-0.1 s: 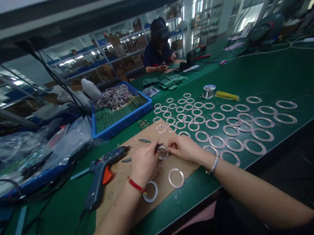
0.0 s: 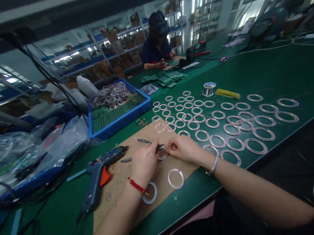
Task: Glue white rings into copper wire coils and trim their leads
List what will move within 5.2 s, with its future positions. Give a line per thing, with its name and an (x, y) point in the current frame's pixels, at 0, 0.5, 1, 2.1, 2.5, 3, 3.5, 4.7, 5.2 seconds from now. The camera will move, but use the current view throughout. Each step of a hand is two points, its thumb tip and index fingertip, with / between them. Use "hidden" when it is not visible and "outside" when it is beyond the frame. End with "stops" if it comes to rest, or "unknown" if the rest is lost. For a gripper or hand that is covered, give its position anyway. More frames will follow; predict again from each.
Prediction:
green-handled cutting pliers: (151, 148) (137, 141) (138, 147) (88, 175) (85, 176) (105, 168) (134, 157) (109, 165) (117, 163)
copper wire coil: hidden hidden hidden (139, 124) (138, 118) (127, 158) (143, 162) (146, 165) (146, 165)
left hand: (156, 151)/(155, 150) (146, 140)/(143, 138) (144, 141)/(144, 148) (97, 169)/(93, 166) (93, 169)/(91, 167) (116, 165)/(114, 157) (130, 162)/(134, 157) (117, 161)/(119, 160) (124, 160)/(125, 160)
right hand: (169, 150)/(171, 151) (167, 149)/(168, 149) (171, 153)/(166, 157) (142, 125)/(140, 124) (136, 119)/(138, 119) (119, 177)/(130, 166) (147, 160)/(147, 159) (155, 170)/(152, 169) (155, 170)/(152, 169)

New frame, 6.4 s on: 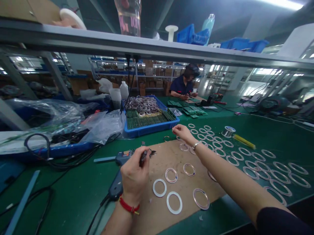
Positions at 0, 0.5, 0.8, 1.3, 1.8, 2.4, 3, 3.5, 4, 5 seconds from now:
green-handled cutting pliers: (145, 156) (167, 181) (157, 195) (172, 195) (159, 186) (160, 191) (108, 211) (114, 213) (120, 215) (160, 183)
copper wire coil: (172, 130) (172, 172) (171, 189) (180, 203) (180, 201) (176, 203) (178, 198) stops
copper wire coil: (167, 138) (167, 138) (167, 138) (167, 138) (167, 138) (167, 138) (167, 138) (166, 139) (161, 144) (163, 185)
left hand: (149, 155)/(148, 150) (170, 181)/(175, 175) (168, 194)/(167, 190) (172, 198)/(174, 199) (168, 186)/(163, 179) (167, 190)/(167, 191) (125, 200)/(121, 197) unknown
right hand: (173, 129)/(173, 132) (176, 170)/(175, 175) (179, 181)/(176, 185) (191, 204)/(193, 205) (196, 215)/(184, 203) (193, 218)/(180, 205) (187, 210)/(184, 210) (167, 138)/(167, 137) (167, 147)/(167, 149) (175, 179)/(175, 180)

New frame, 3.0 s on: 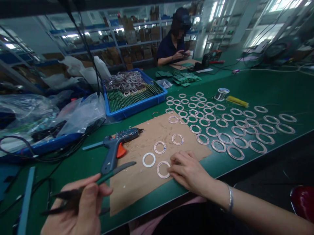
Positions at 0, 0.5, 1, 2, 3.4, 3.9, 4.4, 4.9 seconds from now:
green-handled cutting pliers: (81, 194) (85, 197) (90, 201) (146, 158) (125, 157) (122, 162) (122, 158) (128, 191)
copper wire coil: (156, 114) (155, 115) (144, 122) (151, 157) (149, 159) stops
right hand: (172, 173)/(170, 173) (154, 114)/(154, 112) (146, 123)/(148, 125) (162, 150)/(162, 151) (161, 157)/(156, 155) (159, 164)/(154, 161) (159, 163)/(152, 161) (154, 161)/(154, 161)

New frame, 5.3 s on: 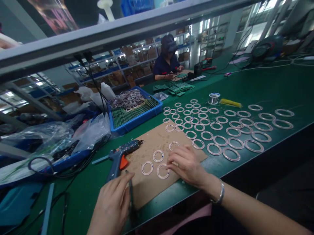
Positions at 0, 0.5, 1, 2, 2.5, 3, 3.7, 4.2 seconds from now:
green-handled cutting pliers: (132, 202) (130, 191) (128, 180) stops
white ring: (174, 146) (174, 146) (177, 144) (176, 143) (176, 139) stops
large ring with copper coil: (183, 165) (183, 165) (183, 165) (183, 165) (183, 165) (183, 165) (191, 148) (179, 151)
copper wire coil: (174, 146) (174, 146) (177, 144) (176, 143) (176, 139) stops
left hand: (128, 188)/(135, 175) (173, 150)/(176, 136) (179, 153)/(174, 134) (158, 136)/(154, 143) (150, 137)/(147, 140) (165, 154)/(166, 155) (174, 155)/(169, 161) (178, 158)/(175, 139)
right hand: (167, 163)/(170, 162) (217, 153)/(216, 161) (179, 143)/(181, 145) (175, 144)/(176, 144) (193, 132)/(193, 133) (196, 166)/(197, 165) (195, 147)/(196, 143) (184, 150)/(188, 152)

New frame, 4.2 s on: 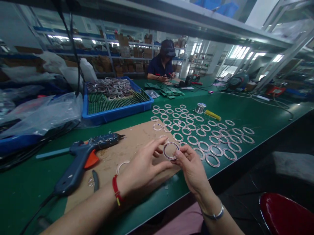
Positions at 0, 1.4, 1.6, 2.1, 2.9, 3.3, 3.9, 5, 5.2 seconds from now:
white ring: (140, 155) (140, 155) (140, 155) (140, 155) (140, 155) (139, 156) (140, 156) (140, 146) (140, 148)
large ring with copper coil: (171, 151) (170, 150) (168, 153) (178, 157) (175, 154) stops
copper wire coil: (140, 155) (140, 155) (140, 155) (140, 155) (140, 155) (139, 156) (140, 156) (140, 146) (140, 148)
left hand: (168, 159)/(167, 137) (170, 159)/(162, 150) (169, 161)/(163, 152) (134, 132)/(132, 137) (125, 145)/(117, 152) (123, 149)/(127, 148) (119, 148)/(121, 148) (142, 152)/(138, 139) (139, 151)/(139, 145)
right hand: (175, 151)/(177, 154) (173, 155)/(176, 153) (170, 158)/(171, 157) (177, 155)/(182, 152) (179, 150)/(179, 160) (146, 153)/(152, 151) (144, 154)/(150, 154) (143, 143)/(145, 141) (142, 145)/(144, 144)

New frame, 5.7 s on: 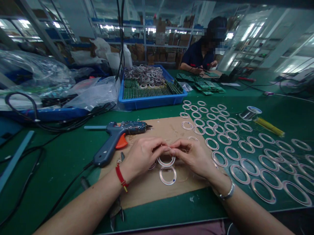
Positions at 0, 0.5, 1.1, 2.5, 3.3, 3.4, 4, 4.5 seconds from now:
white ring: (166, 158) (178, 122) (174, 121) stops
white ring: (152, 165) (152, 165) (152, 165) (158, 134) (154, 149) (157, 145) (168, 114) (167, 113)
copper wire coil: (166, 158) (178, 122) (174, 121) stops
copper wire coil: (152, 165) (152, 165) (152, 165) (158, 134) (154, 149) (157, 145) (168, 114) (167, 113)
left hand: (167, 148)/(165, 150) (150, 132)/(148, 134) (148, 135)/(145, 139) (157, 136)/(152, 133) (149, 130)/(149, 135) (145, 125)/(142, 134) (154, 136)/(146, 142) (159, 140)/(163, 134)
right hand: (168, 152)/(167, 151) (180, 117)/(180, 119) (159, 139)/(162, 142) (162, 137)/(164, 130) (156, 146)/(162, 141) (158, 143)/(163, 139) (174, 109)/(174, 110) (163, 132)/(157, 132)

